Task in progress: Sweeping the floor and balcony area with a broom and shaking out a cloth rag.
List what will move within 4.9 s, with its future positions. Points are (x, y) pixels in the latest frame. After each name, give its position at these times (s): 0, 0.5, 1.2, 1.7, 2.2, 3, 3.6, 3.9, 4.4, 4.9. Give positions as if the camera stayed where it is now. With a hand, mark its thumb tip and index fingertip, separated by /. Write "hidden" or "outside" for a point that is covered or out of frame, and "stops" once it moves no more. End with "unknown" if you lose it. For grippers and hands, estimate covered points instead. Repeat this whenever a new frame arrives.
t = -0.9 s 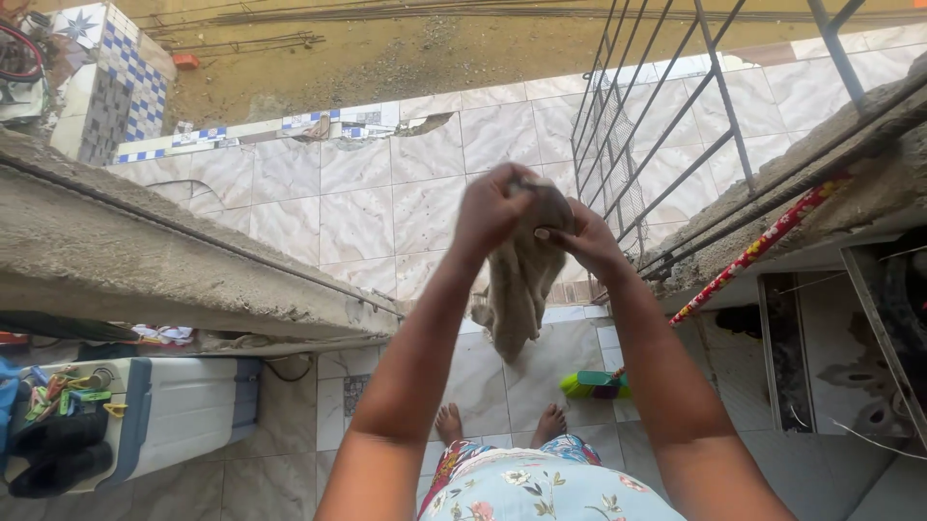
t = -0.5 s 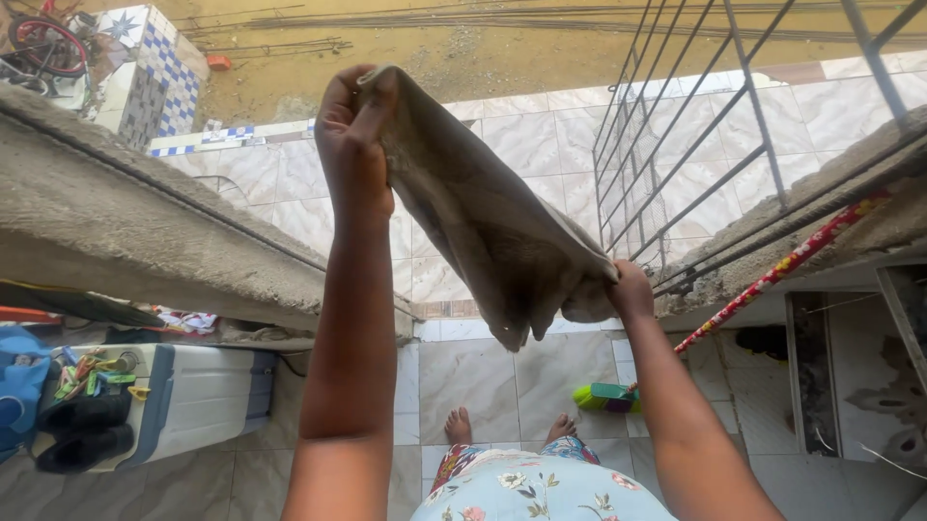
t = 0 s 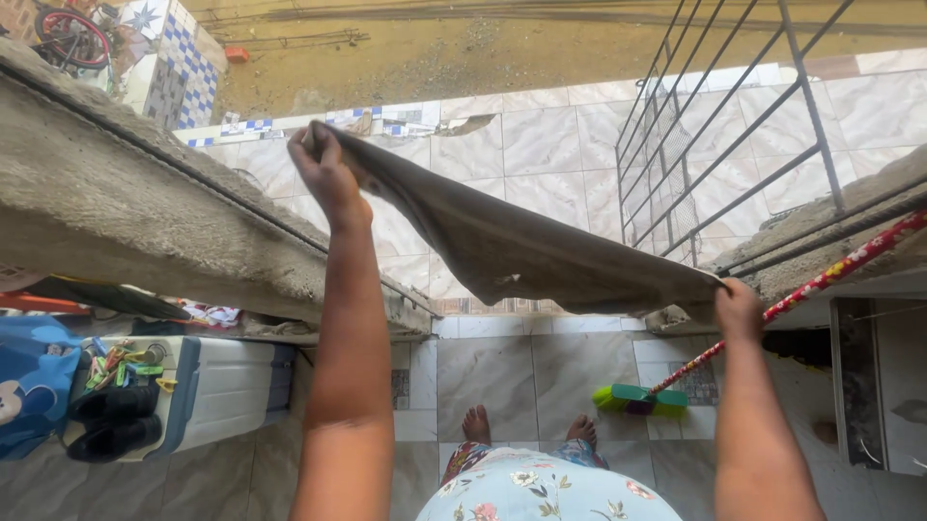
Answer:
grey-brown cloth rag: (507, 246) (506, 222) (560, 279) (566, 305) (511, 261) (478, 230) (525, 256) (541, 242) (583, 208) (563, 246)
left hand: (321, 127)/(314, 124) (224, 89)/(225, 88) (515, 213)/(511, 221) (563, 235)/(564, 229) (501, 186)/(500, 184) (450, 147)/(455, 146) (414, 205)/(408, 209) (433, 203)/(421, 198) (430, 161)/(430, 141) (473, 235)/(477, 233)
right hand: (719, 285)/(716, 279) (832, 291)/(840, 296) (617, 252)/(619, 255) (580, 247)/(572, 218) (557, 294)/(564, 287) (511, 277)/(531, 234) (646, 212)/(647, 207) (674, 208)/(675, 203) (765, 165)/(762, 168) (685, 204)/(685, 207)

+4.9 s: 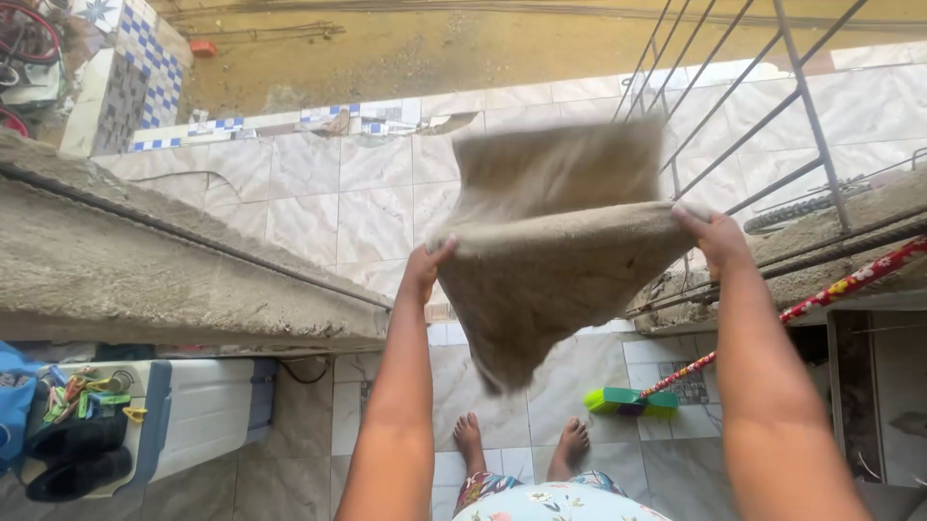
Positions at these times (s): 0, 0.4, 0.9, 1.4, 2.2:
grey-brown cloth rag: (550, 253) (561, 235) (557, 234) (566, 228) (620, 286)
left hand: (458, 244)/(461, 241) (433, 228)/(436, 220) (400, 196)/(387, 184) (442, 211)/(448, 212) (420, 237)/(416, 192)
right hand: (673, 209)/(672, 211) (692, 201)/(690, 191) (737, 184)/(750, 175) (686, 219)/(676, 209) (760, 297)/(796, 270)

